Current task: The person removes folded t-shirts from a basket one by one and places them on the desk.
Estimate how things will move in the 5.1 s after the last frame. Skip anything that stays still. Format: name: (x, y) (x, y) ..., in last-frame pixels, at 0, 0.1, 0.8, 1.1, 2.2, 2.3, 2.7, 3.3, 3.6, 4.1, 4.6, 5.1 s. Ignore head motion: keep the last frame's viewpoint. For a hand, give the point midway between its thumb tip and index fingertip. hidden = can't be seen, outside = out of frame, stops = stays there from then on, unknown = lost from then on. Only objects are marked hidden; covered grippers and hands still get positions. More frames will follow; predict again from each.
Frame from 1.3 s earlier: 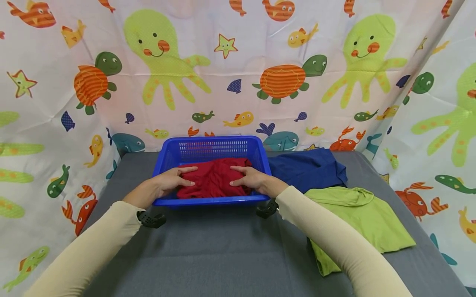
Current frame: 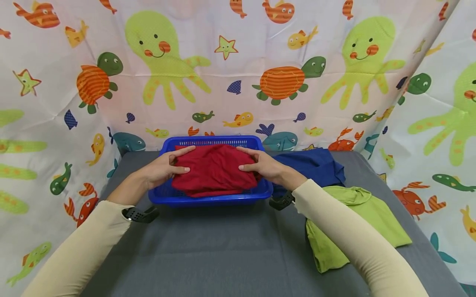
red folded t-shirt: (214, 170) (215, 170) (223, 171) (227, 171) (264, 189) (267, 194) (278, 208) (286, 230) (280, 233) (263, 231) (258, 232) (259, 232)
left hand: (196, 157) (196, 157) (200, 157) (203, 159) (232, 176) (235, 180) (243, 196) (250, 221) (245, 225) (232, 222) (228, 227) (227, 226)
right hand: (239, 157) (241, 156) (249, 155) (256, 156) (293, 172) (297, 176) (307, 192) (315, 212) (307, 217) (291, 218) (285, 221) (285, 222)

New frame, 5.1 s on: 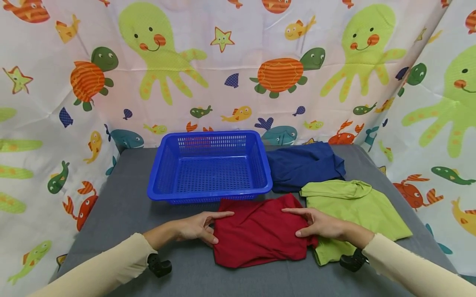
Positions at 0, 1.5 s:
left hand: (230, 226) (222, 218)
right hand: (289, 220) (305, 208)

